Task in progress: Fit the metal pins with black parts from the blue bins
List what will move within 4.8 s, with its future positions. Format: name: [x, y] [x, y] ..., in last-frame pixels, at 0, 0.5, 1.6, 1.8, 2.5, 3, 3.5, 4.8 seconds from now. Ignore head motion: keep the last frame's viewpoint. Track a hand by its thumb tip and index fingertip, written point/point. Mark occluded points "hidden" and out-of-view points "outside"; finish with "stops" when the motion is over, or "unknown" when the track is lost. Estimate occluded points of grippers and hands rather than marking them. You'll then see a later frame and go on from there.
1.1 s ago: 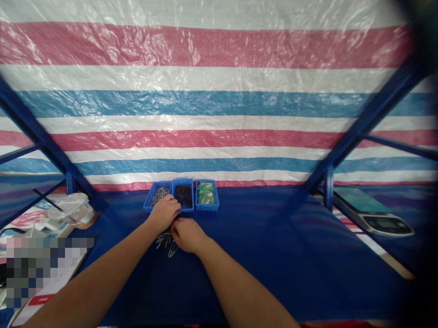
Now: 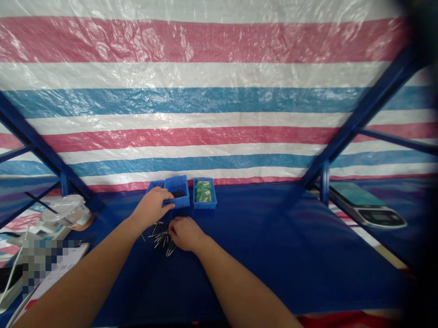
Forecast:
thin metal pin: hidden hidden [179, 199] [172, 201] [154, 202] hidden hidden hidden
thin metal pin: hidden hidden hidden hidden hidden [161, 222] [164, 217] [162, 210]
left hand: [174, 204]/[174, 203] [175, 205]/[175, 205] [176, 210]/[178, 203] [171, 208]/[173, 200] [144, 205]/[143, 195] [150, 218]/[155, 215] [160, 221]/[164, 217] [160, 212]/[164, 208]
right hand: [171, 231]/[172, 232] [171, 231]/[172, 231] [186, 204]/[180, 204] [180, 208]/[174, 205] [160, 210]/[154, 202] [165, 225]/[165, 223] [167, 220]/[166, 220] [167, 215]/[167, 213]

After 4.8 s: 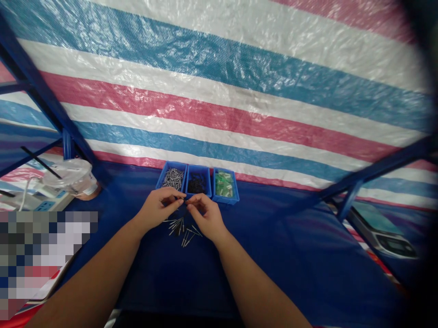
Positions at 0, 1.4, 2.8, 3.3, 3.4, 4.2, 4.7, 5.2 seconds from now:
left hand: [182, 201]/[186, 197] [186, 213]/[189, 213] [183, 207]/[185, 208] [187, 204]/[188, 203] [187, 205]/[188, 201] [181, 206]/[190, 203] [179, 206]/[182, 207] [180, 207]/[180, 209]
right hand: [189, 206]/[189, 203] [201, 208]/[200, 205] [190, 209]/[188, 203] [191, 205]/[190, 206] [193, 202]/[193, 203] [207, 197]/[207, 195] [210, 197]/[208, 192] [195, 205]/[191, 202]

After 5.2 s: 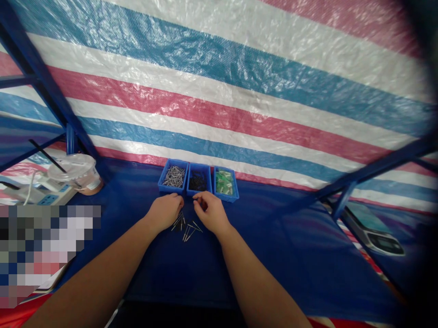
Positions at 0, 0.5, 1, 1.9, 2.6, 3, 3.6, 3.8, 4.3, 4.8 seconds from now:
thin metal pin: hidden [191, 197] [191, 199] [192, 200] [192, 201] [188, 199] [176, 186] [176, 187] hidden hidden
left hand: [181, 203]/[181, 206] [191, 199]/[190, 203] [191, 199]/[190, 202] [191, 202]/[189, 199] [192, 203]/[188, 200] [188, 201]/[186, 198] [176, 186]/[174, 188] [176, 188]/[173, 189] [172, 195]/[170, 196] [170, 197]/[168, 198]
right hand: [196, 202]/[193, 198] [191, 203]/[191, 199] [191, 200]/[193, 200] [192, 199]/[194, 200] [194, 199]/[196, 199] [208, 191]/[209, 191] [217, 185]/[216, 183] [209, 189]/[209, 189] [201, 204]/[199, 199] [198, 207]/[196, 207]

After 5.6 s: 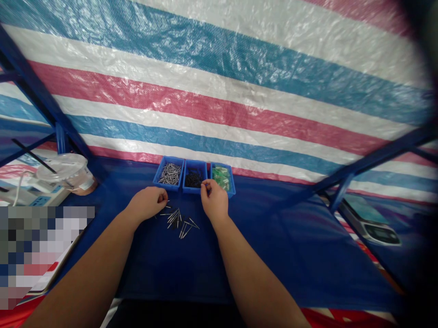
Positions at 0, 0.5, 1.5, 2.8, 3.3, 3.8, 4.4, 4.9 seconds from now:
thin metal pin: hidden hidden hidden hidden hidden hidden [178, 194] [185, 201]
left hand: [165, 201]/[166, 202] [170, 199]/[171, 202] [174, 191]/[175, 193] [168, 189]/[172, 194] [170, 191]/[174, 196] [170, 191]/[174, 196] [176, 195]/[178, 195] [184, 204]/[185, 204]
right hand: [204, 185]/[202, 185] [204, 186]/[203, 185] [196, 195]/[192, 193] [192, 198]/[189, 197] [192, 197]/[189, 194] [193, 197]/[190, 194] [193, 197]/[190, 194] [187, 202]/[186, 202]

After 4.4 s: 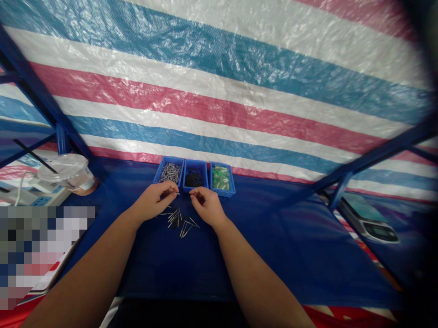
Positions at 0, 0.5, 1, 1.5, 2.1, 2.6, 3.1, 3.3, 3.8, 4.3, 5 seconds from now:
thin metal pin: [178, 193] [185, 200] [185, 196] [169, 181] hidden hidden hidden hidden hidden hidden hidden
thin metal pin: hidden hidden hidden hidden hidden [183, 206] [185, 200] [179, 185] [170, 181] hidden hidden
left hand: [176, 194]/[178, 194] [184, 204]/[185, 203] [181, 198]/[180, 199] [169, 181]/[163, 188] [176, 190]/[176, 189] [177, 194]/[178, 193] [182, 203]/[182, 206] [176, 188]/[175, 192] [170, 183]/[163, 192] [169, 182]/[165, 189] [170, 207]/[173, 207]
right hand: [193, 196]/[190, 194] [187, 201]/[186, 202] [190, 197]/[189, 198] [191, 200]/[188, 199] [184, 211]/[181, 209] [188, 208]/[185, 207] [187, 203]/[185, 200] [191, 199]/[189, 196] [192, 220]/[185, 215] [192, 210]/[187, 210] [194, 199]/[190, 196]

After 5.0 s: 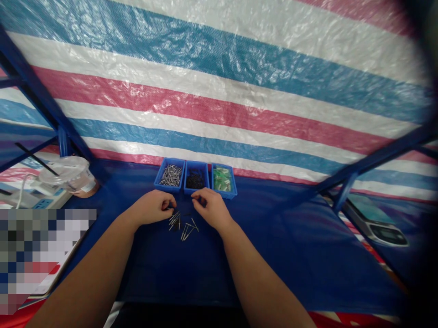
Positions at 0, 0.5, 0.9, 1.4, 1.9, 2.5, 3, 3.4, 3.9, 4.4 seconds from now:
thin metal pin: hidden hidden hidden hidden hidden [194, 201] [190, 192] [173, 179] hidden hidden
thin metal pin: hidden hidden hidden hidden hidden hidden [190, 225] [190, 225] [190, 217] [188, 199]
left hand: [171, 210]/[174, 209] [170, 216]/[169, 215] [161, 209]/[166, 209] [163, 205]/[165, 207] [163, 180]/[163, 178] [191, 213]/[190, 210] [190, 198]/[188, 208] [174, 178]/[169, 191] [180, 195]/[174, 204] [184, 201]/[180, 204]
right hand: [195, 201]/[191, 198] [189, 209]/[185, 210] [197, 190]/[194, 186] [193, 218]/[189, 215] [197, 219]/[192, 213] [195, 200]/[195, 199] [196, 194]/[197, 193] [195, 232]/[191, 222] [193, 216]/[193, 217] [194, 208]/[191, 199]

